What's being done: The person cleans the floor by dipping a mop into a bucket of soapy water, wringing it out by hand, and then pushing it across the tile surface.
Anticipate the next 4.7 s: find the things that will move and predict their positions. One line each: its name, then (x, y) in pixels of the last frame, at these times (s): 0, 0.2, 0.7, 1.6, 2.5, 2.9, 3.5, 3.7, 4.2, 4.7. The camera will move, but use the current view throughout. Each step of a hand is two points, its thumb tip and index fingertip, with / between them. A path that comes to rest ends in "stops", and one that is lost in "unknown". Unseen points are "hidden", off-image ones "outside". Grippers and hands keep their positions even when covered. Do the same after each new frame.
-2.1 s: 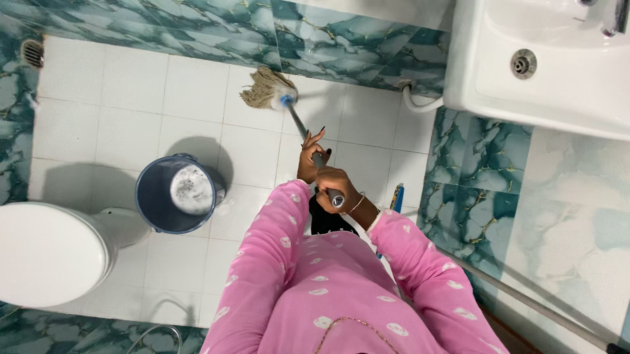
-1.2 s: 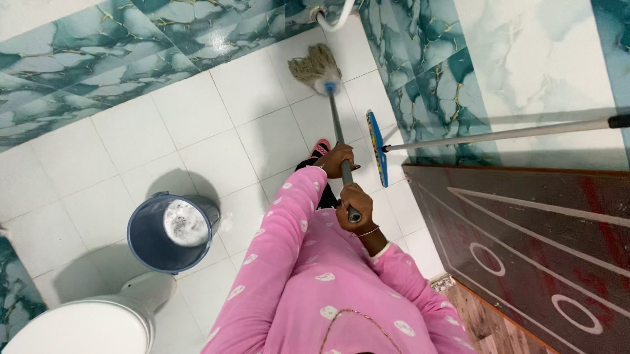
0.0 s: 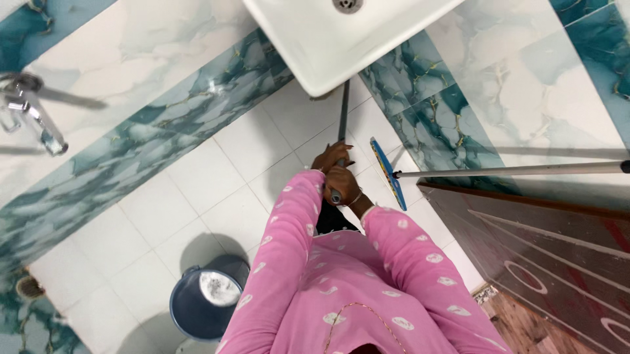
string mop with grey handle: (345, 96) (341, 98) (289, 147) (324, 118) (300, 177) (298, 168) (322, 99) (327, 98) (314, 172) (303, 246)
left hand: (349, 159)/(348, 165) (340, 165)/(338, 163) (298, 216)/(296, 214) (343, 204)/(339, 198) (320, 262)/(327, 252) (310, 260)/(312, 252) (327, 197)/(329, 194) (335, 180)/(331, 177) (324, 241)/(317, 238) (314, 308)/(308, 300)
right hand: (326, 190)/(332, 189) (315, 191)/(320, 190) (272, 240)/(274, 246) (343, 209)/(343, 216) (307, 279)/(312, 282) (293, 276)/(295, 283) (314, 204)/(315, 211) (318, 187)/(322, 196) (299, 266)/(300, 275) (295, 344)/(295, 349)

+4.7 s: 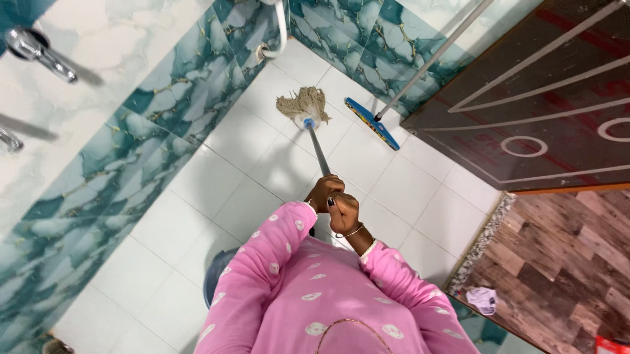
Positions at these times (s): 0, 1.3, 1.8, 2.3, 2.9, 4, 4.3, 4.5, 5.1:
string mop with grey handle: (309, 124) (335, 138) (318, 64) (321, 86) (353, 164) (344, 69) (342, 77) (345, 96) (348, 153)
left hand: (342, 200)/(333, 194) (355, 230)/(345, 227) (335, 159)/(327, 156) (357, 174)/(351, 171) (376, 234)/(369, 228) (346, 168)/(341, 166) (350, 169)/(344, 166) (359, 198)/(354, 194) (376, 248)/(363, 246)
right hand: (332, 200)/(334, 210) (346, 248)/(349, 252) (319, 160)/(325, 166) (355, 167)/(355, 177) (378, 236)/(379, 248) (339, 163)/(341, 171) (341, 166)/(346, 177) (356, 201)/(360, 211) (368, 264)/(367, 268)

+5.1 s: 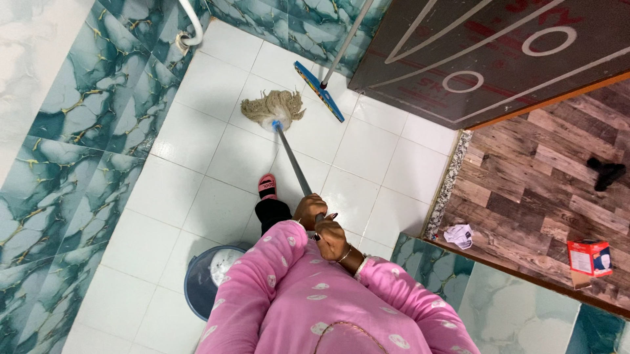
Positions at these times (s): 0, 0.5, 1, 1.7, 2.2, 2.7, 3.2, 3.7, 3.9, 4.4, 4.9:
string mop with grey handle: (278, 127) (257, 73) (245, 53) (308, 174) (316, 137) (309, 72) (305, 95) (320, 154) (319, 139) (318, 80) (323, 125)
left hand: (332, 215)/(320, 215) (300, 188)/(293, 189) (291, 152)/(286, 148) (342, 244)/(332, 238) (329, 236)/(324, 229) (320, 156)/(316, 152) (333, 178)/(327, 172) (337, 228)/(329, 221) (331, 227)/(325, 221) (308, 188)/(305, 184) (338, 231)/(334, 225)
right hand: (318, 233)/(319, 236) (281, 205)/(289, 208) (275, 149)/(282, 159) (331, 250)/(333, 263) (325, 244)/(325, 253) (315, 149)/(317, 160) (340, 174)/(339, 189) (333, 234)/(335, 248) (328, 237)/(328, 247) (295, 196)/(299, 203) (344, 237)/(344, 249)

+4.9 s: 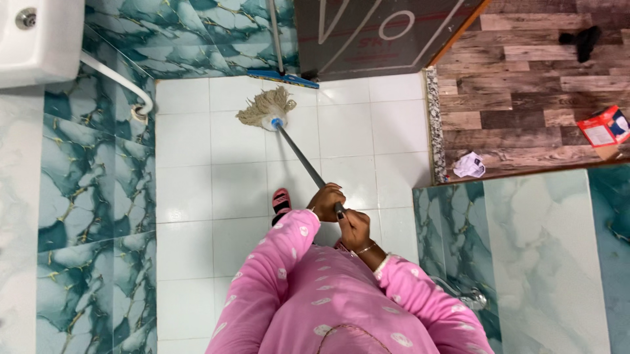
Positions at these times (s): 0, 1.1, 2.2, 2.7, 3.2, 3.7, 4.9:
string mop with grey handle: (278, 124) (301, 118) (347, 163) (340, 133) (333, 98) (346, 147) (341, 93)
left hand: (341, 212)/(334, 208) (339, 211)/(331, 207) (376, 247)/(367, 244) (356, 231)/(351, 227) (339, 215)/(332, 207) (379, 236)/(373, 226) (345, 187)/(342, 185)
right hand: (341, 213)/(347, 224) (331, 215)/(335, 225) (368, 255)/(369, 263) (346, 232)/(350, 242) (317, 216)/(323, 225) (382, 233)/(385, 244) (329, 184)/(331, 190)

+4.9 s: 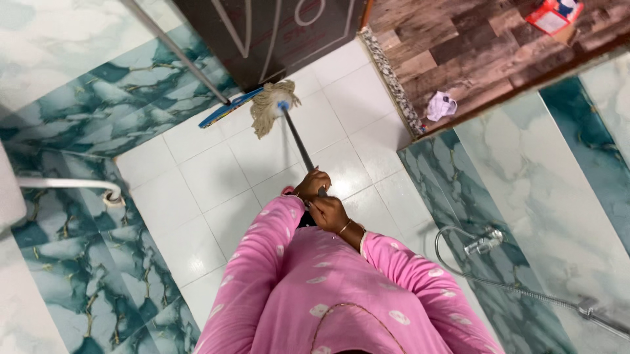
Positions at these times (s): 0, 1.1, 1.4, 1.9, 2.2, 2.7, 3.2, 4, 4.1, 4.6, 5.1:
string mop with grey handle: (283, 106) (359, 154) (356, 148) (353, 151) (359, 163) (359, 158) (339, 116) (298, 70) (296, 81) (289, 147) (298, 167)
left hand: (329, 190)/(326, 188) (390, 217)/(385, 211) (379, 218)/(374, 212) (389, 219)/(383, 214) (396, 215)/(388, 210) (387, 234)/(379, 229) (364, 223)/(363, 218) (320, 177)/(305, 170) (324, 179)/(308, 171) (308, 246)/(302, 236) (295, 271)/(288, 255)
right hand: (310, 202)/(314, 206) (404, 214)/(407, 227) (390, 214)/(392, 227) (403, 213)/(401, 226) (407, 215)/(407, 227) (404, 258)/(405, 264) (377, 242)/(383, 252) (290, 189)/(295, 199) (298, 183)/(302, 194) (302, 262)/(297, 272) (282, 285)/(279, 296)

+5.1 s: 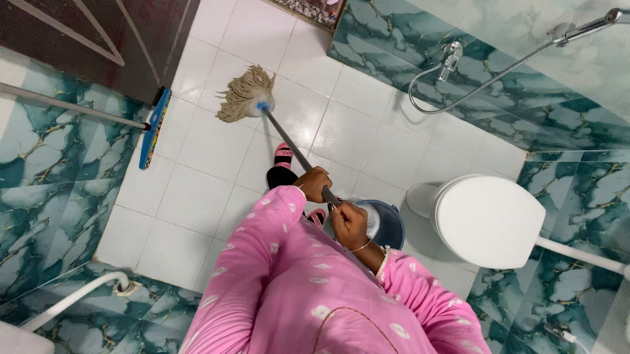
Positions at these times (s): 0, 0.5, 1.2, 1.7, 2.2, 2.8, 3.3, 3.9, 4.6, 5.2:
string mop with grey handle: (264, 107) (234, 32) (225, 37) (261, 104) (250, 46) outside (244, 66) (283, 110) (262, 10) (279, 86)
left hand: (332, 199)/(316, 192) (308, 146)/(290, 141) (301, 144)/(292, 138) (304, 182)/(300, 182) (296, 149)/(284, 147) (282, 102)/(270, 93) (322, 166)/(313, 164) (327, 205)/(321, 200) (293, 131)/(295, 128) (330, 184)/(328, 183)
right hand: (333, 207)/(338, 218) (291, 147)/(297, 155) (287, 145)/(294, 155) (286, 199)/(293, 206) (269, 153)/(278, 161) (254, 102)/(261, 109) (318, 171)/(322, 181) (327, 214)/(329, 224) (284, 125)/(288, 132) (332, 185)/(335, 197)

